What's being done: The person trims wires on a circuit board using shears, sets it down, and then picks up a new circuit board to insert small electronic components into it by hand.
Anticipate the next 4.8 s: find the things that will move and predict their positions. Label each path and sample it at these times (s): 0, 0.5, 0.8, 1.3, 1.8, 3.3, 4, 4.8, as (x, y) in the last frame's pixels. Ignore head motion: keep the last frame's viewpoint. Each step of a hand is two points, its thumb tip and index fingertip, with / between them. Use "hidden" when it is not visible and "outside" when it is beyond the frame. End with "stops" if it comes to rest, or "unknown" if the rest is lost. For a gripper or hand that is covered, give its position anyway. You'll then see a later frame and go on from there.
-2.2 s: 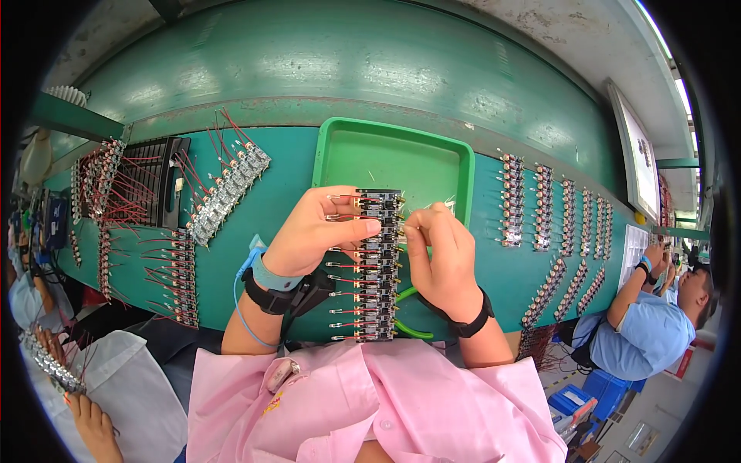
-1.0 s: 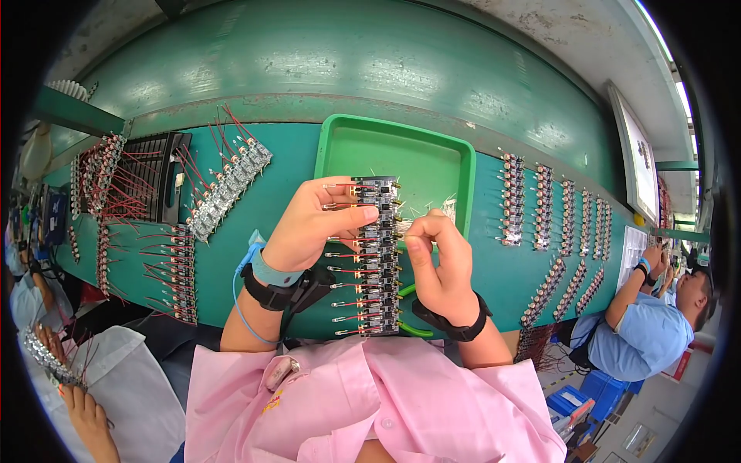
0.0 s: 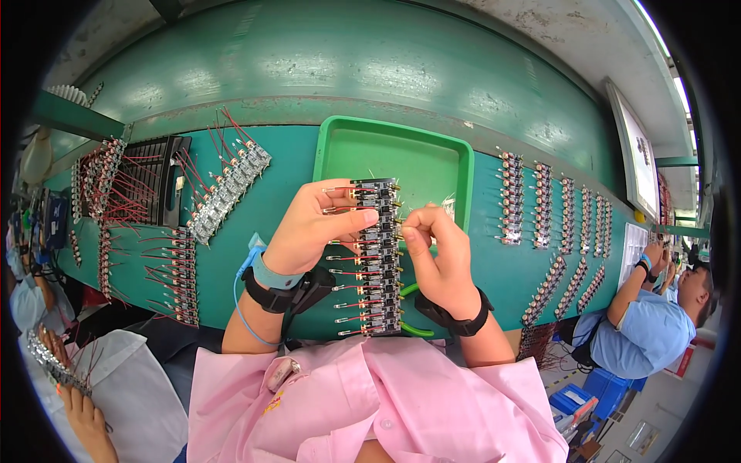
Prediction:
black circuit board strip with red-wired LEDs: (379, 258) (361, 242) (360, 253) (358, 270) (350, 267) (354, 271) (371, 273) (358, 263)
left hand: (374, 214)/(379, 200) (350, 199)/(353, 184) unknown
right hand: (407, 229)/(411, 230) (415, 237)/(416, 230) (416, 246)/(417, 245) (416, 252)/(413, 248) (384, 264)/(383, 260) (393, 272)/(388, 268) (407, 257)/(408, 254) (411, 249)/(410, 245)

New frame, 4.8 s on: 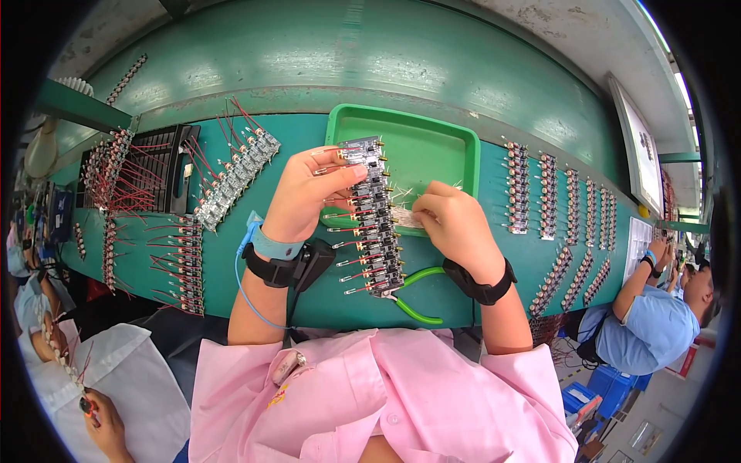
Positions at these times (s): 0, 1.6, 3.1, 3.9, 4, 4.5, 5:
black circuit board strip with red-wired LEDs: (374, 218) (362, 214) (367, 206) (364, 204) (362, 203) (356, 204) (355, 205)
left hand: (361, 169)/(365, 158) (350, 167)/(355, 157) (353, 157)/(357, 147) (348, 153)/(353, 143) (345, 153)/(350, 143) (338, 156)/(344, 145) (338, 156)/(344, 145)
right hand: (424, 213)/(423, 209) (399, 226)/(395, 218) (427, 210)/(426, 203) (421, 212)/(420, 208) (413, 223)/(414, 216) (394, 231)/(393, 224) (396, 234)/(393, 227)

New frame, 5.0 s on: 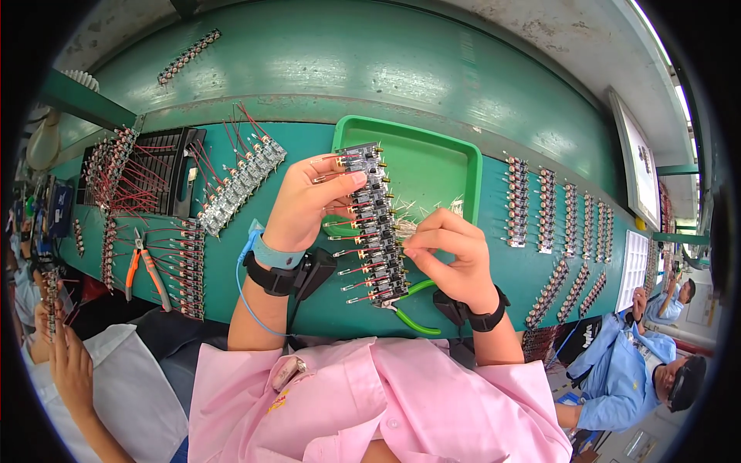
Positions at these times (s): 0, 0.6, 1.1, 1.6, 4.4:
right hand: (412, 251)/(411, 245) (419, 242)/(415, 237) (431, 230)/(432, 222) (435, 229)/(435, 225) (427, 261)/(428, 256)

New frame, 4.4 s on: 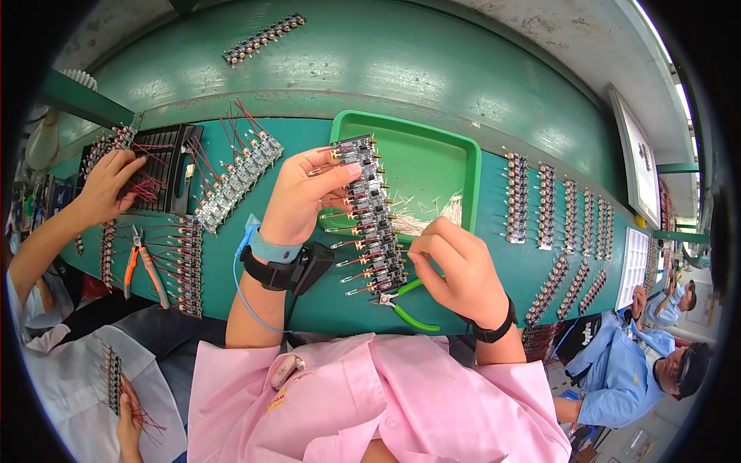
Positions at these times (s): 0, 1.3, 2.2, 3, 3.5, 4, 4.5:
left hand: (356, 167)/(358, 160) (353, 173)/(357, 166) (350, 173)/(352, 168) (352, 175)/(350, 173) (350, 177)/(350, 172) (351, 178)/(354, 173) (342, 172)/(343, 168)
right hand: (423, 255)/(423, 249) (418, 253)/(418, 250) (409, 271)/(412, 266) (414, 272)/(416, 267) (412, 276)/(414, 273) (418, 272)/(419, 270) (406, 255)/(407, 253)

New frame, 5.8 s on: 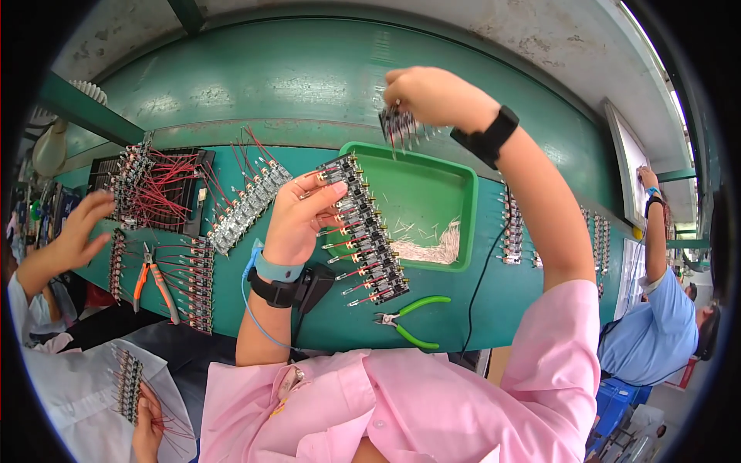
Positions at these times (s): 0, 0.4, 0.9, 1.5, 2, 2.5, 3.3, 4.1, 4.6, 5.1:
black circuit board strip with red-wired LEDs: (364, 229) (390, 251) (373, 236) (363, 248) (360, 254) (339, 258) (349, 251) (352, 252) (359, 250) (363, 250)
black circuit board strip with red-wired LEDs: (401, 120) (395, 151) stops
left hand: (341, 185)/(342, 180) (364, 202)/(367, 192) (342, 190)/(345, 179) (337, 204)/(340, 196) (338, 211)/(339, 204) (318, 218)/(320, 212) (325, 211)/(324, 209) (329, 213)/(328, 209) (335, 210)/(336, 207) (339, 208)/(341, 205)
right hand: (408, 108)/(398, 104) (393, 175)/(390, 173) (427, 241)/(411, 217) (426, 268)/(412, 254) (413, 267)/(412, 262) (407, 274)/(405, 272) (395, 301)/(396, 296) (395, 302)/(398, 298) (403, 298)/(405, 294) (408, 296)/(408, 294)

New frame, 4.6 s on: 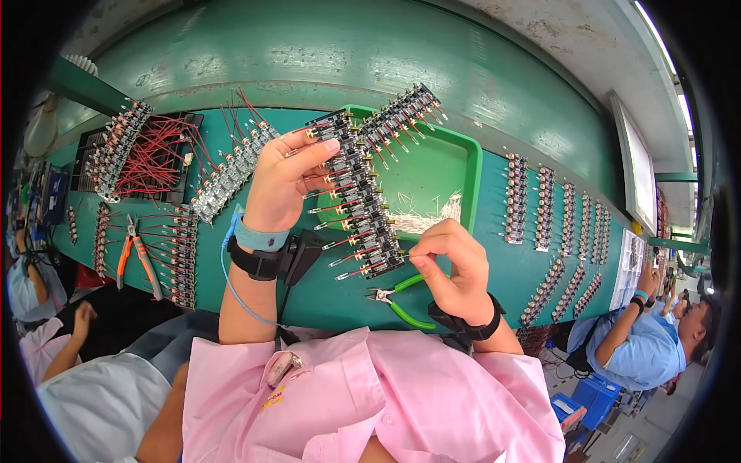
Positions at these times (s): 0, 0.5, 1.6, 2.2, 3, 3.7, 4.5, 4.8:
black circuit board strip with red-wired LEDs: (359, 196) (360, 196) (555, 278) (581, 375) (581, 362) (572, 352) (564, 334) (552, 323)
black circuit board strip with red-wired LEDs: (395, 117) (395, 117) (395, 117) (395, 117) (395, 117) (395, 117) (395, 117) (523, 210)
left hand: (331, 143)/(332, 141) (336, 141)/(339, 139) (648, 300)/(645, 293) (634, 397)/(632, 383) (624, 398)/(619, 384) (617, 361)/(614, 348) (561, 290)/(555, 266) (474, 233)/(465, 191)
right hand: (415, 259)/(418, 253) (421, 257)/(422, 254) (645, 371)/(642, 370) (613, 444)/(606, 446) (597, 432)/(593, 431) (575, 408)/(574, 407) (563, 387)/(558, 389) (545, 400)/(538, 408)

